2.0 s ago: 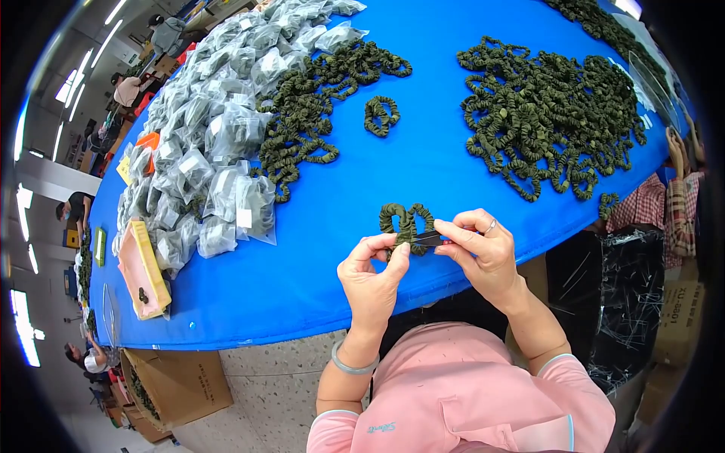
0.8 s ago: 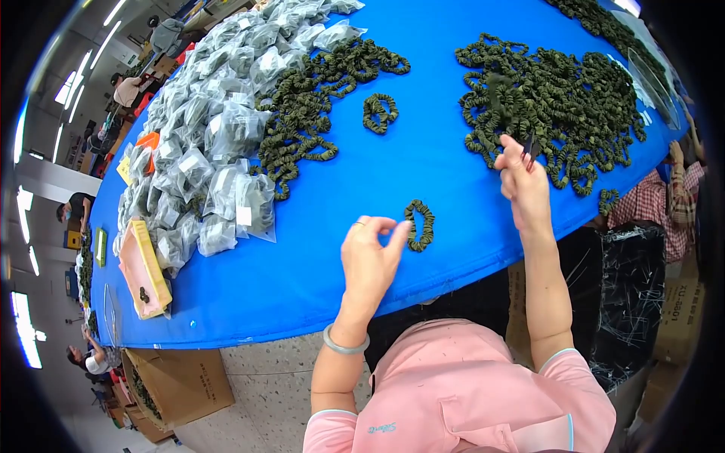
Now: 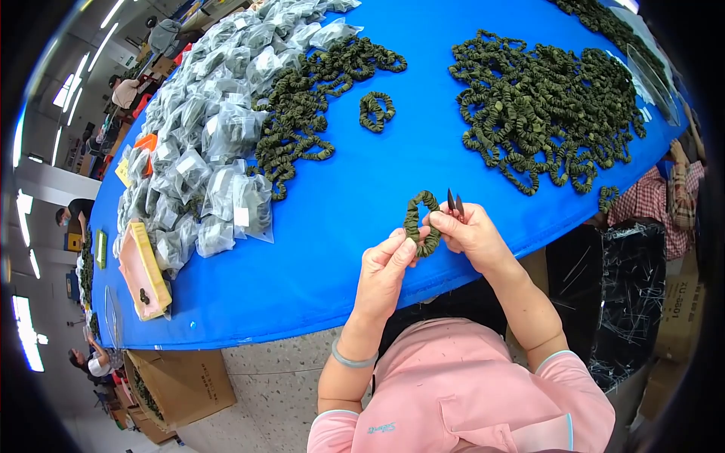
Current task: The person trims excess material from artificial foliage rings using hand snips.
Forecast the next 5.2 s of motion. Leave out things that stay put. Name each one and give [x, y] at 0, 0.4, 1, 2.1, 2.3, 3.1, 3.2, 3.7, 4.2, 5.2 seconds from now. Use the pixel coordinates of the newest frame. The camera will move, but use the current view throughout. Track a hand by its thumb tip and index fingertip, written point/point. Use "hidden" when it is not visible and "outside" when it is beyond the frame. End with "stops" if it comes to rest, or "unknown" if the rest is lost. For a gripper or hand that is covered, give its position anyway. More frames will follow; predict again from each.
red-handled thread snips: [455, 207] [484, 213] [533, 223] [434, 229] [432, 233] [430, 233] [429, 234] [428, 234] [458, 234] [429, 238]
dark green ruffled ring: [423, 224] [425, 222] [421, 231] [405, 245] [407, 245] [409, 247] [411, 249] [413, 247] [433, 252] [404, 248]
left hand: [415, 246]/[416, 230] [420, 245]/[418, 229] [401, 241]/[400, 231] [396, 242]/[405, 237] [397, 243]/[403, 235] [400, 248]/[405, 235] [400, 248]/[405, 235] [405, 248]/[410, 240] [422, 256]/[431, 245] [409, 256]/[401, 242]
right hand: [434, 217]/[429, 224] [435, 213]/[440, 216] [492, 240]/[499, 241] [434, 234]/[431, 217] [434, 248]/[429, 226] [435, 245]/[430, 224] [435, 245]/[430, 223] [436, 245]/[431, 223] [428, 244]/[426, 231] [438, 247]/[432, 224]

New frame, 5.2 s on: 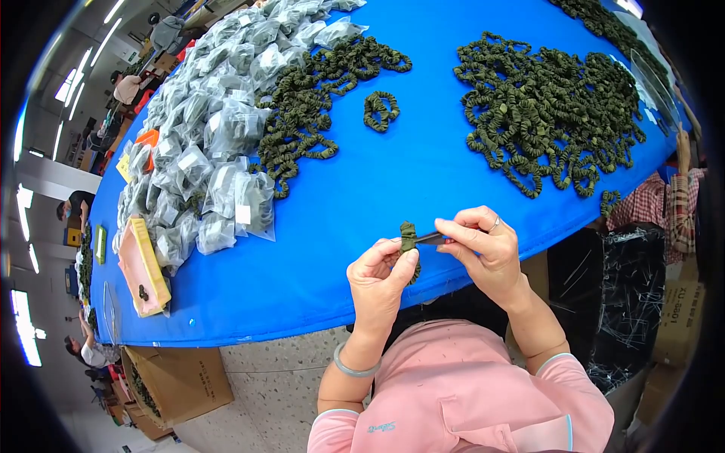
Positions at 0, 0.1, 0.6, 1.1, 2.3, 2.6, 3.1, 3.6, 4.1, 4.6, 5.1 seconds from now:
red-handled thread snips: [434, 239] [437, 238] [430, 241] [428, 241] [448, 246] [458, 240] [521, 177] [447, 228] [447, 213] [430, 239] [461, 232]
dark green ruffled ring: [409, 249] [409, 249] [403, 248] [400, 248] [403, 249] [402, 251] [485, 90] [450, 79] stops
dark green ruffled ring: hidden hidden hidden hidden hidden hidden [294, 177] [404, 242] [423, 245] [423, 241] [419, 229]
left hand: [413, 257]/[405, 242] [414, 257]/[404, 242] [413, 258]/[408, 242] [414, 256]/[409, 242] [395, 250]/[393, 234] [403, 250]/[408, 234] [297, 186]/[290, 181] [393, 237]/[402, 224] [412, 251]/[413, 240] [411, 252]/[409, 240] [424, 256]/[419, 243]
right hand: [442, 249]/[437, 226] [441, 250]/[438, 226] [439, 250]/[436, 227] [435, 253]/[430, 229] [437, 271]/[426, 243] [444, 277]/[429, 255] [498, 173]/[506, 142] [431, 245]/[422, 235] [435, 237]/[435, 227] [439, 251]/[436, 228] [438, 232]/[436, 226]

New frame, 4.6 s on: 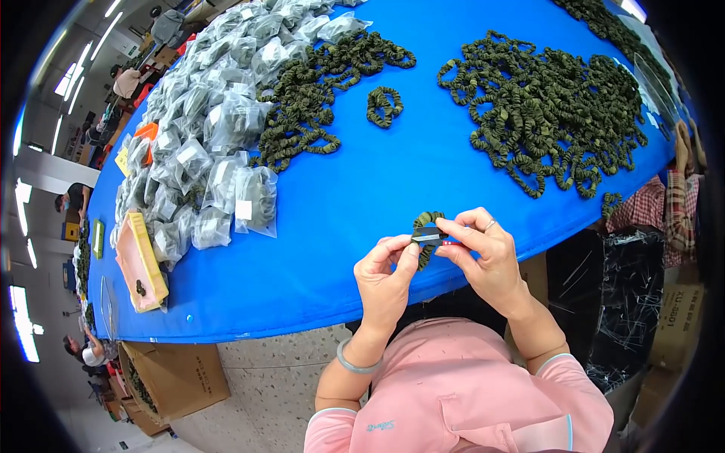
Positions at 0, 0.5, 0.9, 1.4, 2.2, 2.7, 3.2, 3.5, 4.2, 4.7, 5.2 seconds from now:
red-handled thread snips: [434, 237] [466, 230] [463, 203] [462, 207] [459, 215] [434, 230] [480, 219] [452, 215] [436, 230] [473, 218] hidden
dark green ruffled ring: [427, 239] [423, 227] [426, 229] [487, 160] hidden hidden hidden hidden hidden hidden hidden
dark green ruffled ring: [383, 109] [383, 109] [383, 109] [383, 109] [418, 207] [410, 216] [452, 227] [436, 238] [432, 224] [443, 226] [512, 104]
left hand: [414, 250]/[413, 238] [428, 254]/[423, 241] [433, 260]/[425, 248] [452, 197]/[446, 174] [418, 233]/[411, 223] [416, 241]/[412, 232] [434, 255]/[432, 236] [421, 245]/[425, 228] [419, 245]/[420, 227] [428, 240]/[432, 225] [349, 155]/[345, 146]
right hand: [443, 249]/[441, 226] [443, 230]/[441, 224] [440, 225]/[433, 229] [493, 165]/[489, 163] [457, 229]/[457, 199] [447, 242]/[444, 219] [451, 236]/[448, 212] [443, 234]/[441, 212] [443, 240]/[440, 219] [449, 232]/[442, 213] [507, 173]/[515, 143]

